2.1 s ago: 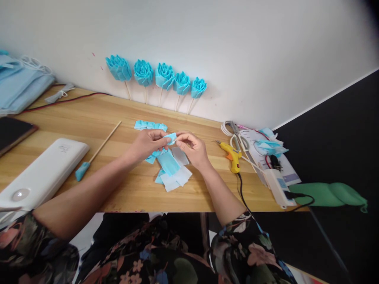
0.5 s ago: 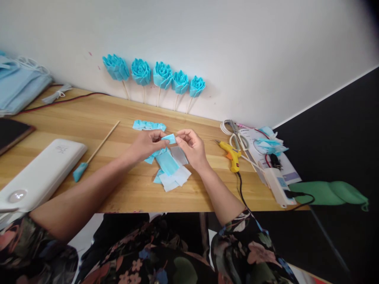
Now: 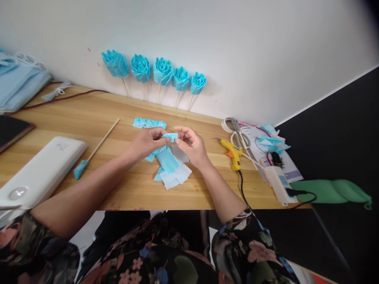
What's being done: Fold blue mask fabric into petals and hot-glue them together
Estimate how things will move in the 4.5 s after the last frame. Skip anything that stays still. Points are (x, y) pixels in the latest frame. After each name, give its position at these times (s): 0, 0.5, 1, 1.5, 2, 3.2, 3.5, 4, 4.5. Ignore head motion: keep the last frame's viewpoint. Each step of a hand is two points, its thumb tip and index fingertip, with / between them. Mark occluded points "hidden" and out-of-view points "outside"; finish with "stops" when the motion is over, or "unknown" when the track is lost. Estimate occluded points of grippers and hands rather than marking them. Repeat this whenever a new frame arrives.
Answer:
left hand: (174, 140)/(168, 142) (173, 139)/(170, 134) (172, 141)/(167, 143) (171, 134)/(168, 133) (179, 143)/(170, 144) (174, 142)/(168, 147) stops
right hand: (175, 139)/(173, 129) (178, 137)/(177, 127) (176, 138)/(175, 127) (174, 141)/(171, 130) (176, 137)/(177, 123) (177, 135)/(178, 123) (183, 131)/(181, 121) (181, 133)/(178, 122) (174, 139)/(174, 125)

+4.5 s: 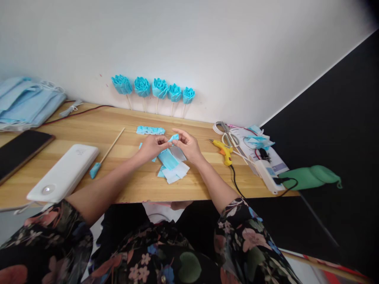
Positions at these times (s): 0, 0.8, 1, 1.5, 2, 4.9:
small folded blue mask-fabric petal: (174, 138) (179, 135) (179, 135) (182, 135) (186, 135) (189, 137)
left hand: (175, 143)/(168, 148) (168, 137)/(161, 146) (165, 136)/(164, 142) (166, 138)/(164, 142) (161, 134)/(156, 142) unknown
right hand: (172, 140)/(172, 129) (179, 135)/(179, 125) (180, 134)/(179, 125) (187, 129)/(184, 125) (193, 129)/(187, 127) (194, 129)/(190, 129)

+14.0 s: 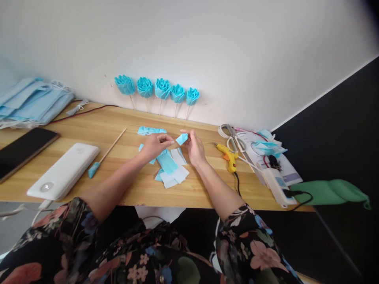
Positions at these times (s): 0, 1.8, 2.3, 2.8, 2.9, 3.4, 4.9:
small folded blue mask-fabric petal: (182, 139) (189, 133) (187, 135) (187, 136) (186, 136) (187, 137) (170, 133)
right hand: (193, 130)/(182, 132) (201, 125)/(191, 128) (199, 126)/(188, 128) (198, 126)/(186, 129) (198, 126)/(186, 129) (198, 127)/(187, 130) (184, 122)/(172, 125)

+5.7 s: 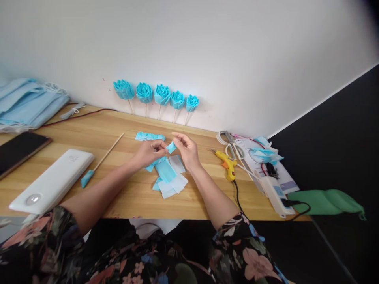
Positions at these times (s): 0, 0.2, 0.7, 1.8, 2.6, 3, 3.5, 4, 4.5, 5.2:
small folded blue mask-fabric petal: (171, 148) (169, 142) (168, 137) (169, 143) (169, 141) (170, 140) (170, 146) (171, 146) (170, 142) (169, 140)
left hand: (170, 150)/(165, 152) (167, 145)/(162, 147) (167, 142)/(164, 145) (168, 147)/(164, 148) (167, 141)/(164, 146) (166, 140)/(160, 149) (171, 150)/(164, 153) (170, 150)/(164, 153) (167, 145)/(159, 150) (169, 146)/(162, 146)
right hand: (175, 139)/(173, 133) (179, 136)/(176, 132) (172, 141)/(171, 144) (168, 146)/(171, 150) (172, 141)/(173, 145) (175, 139)/(176, 144) (172, 142)/(171, 134) (176, 138)/(176, 128) (171, 144)/(169, 137) (172, 142)/(172, 144)

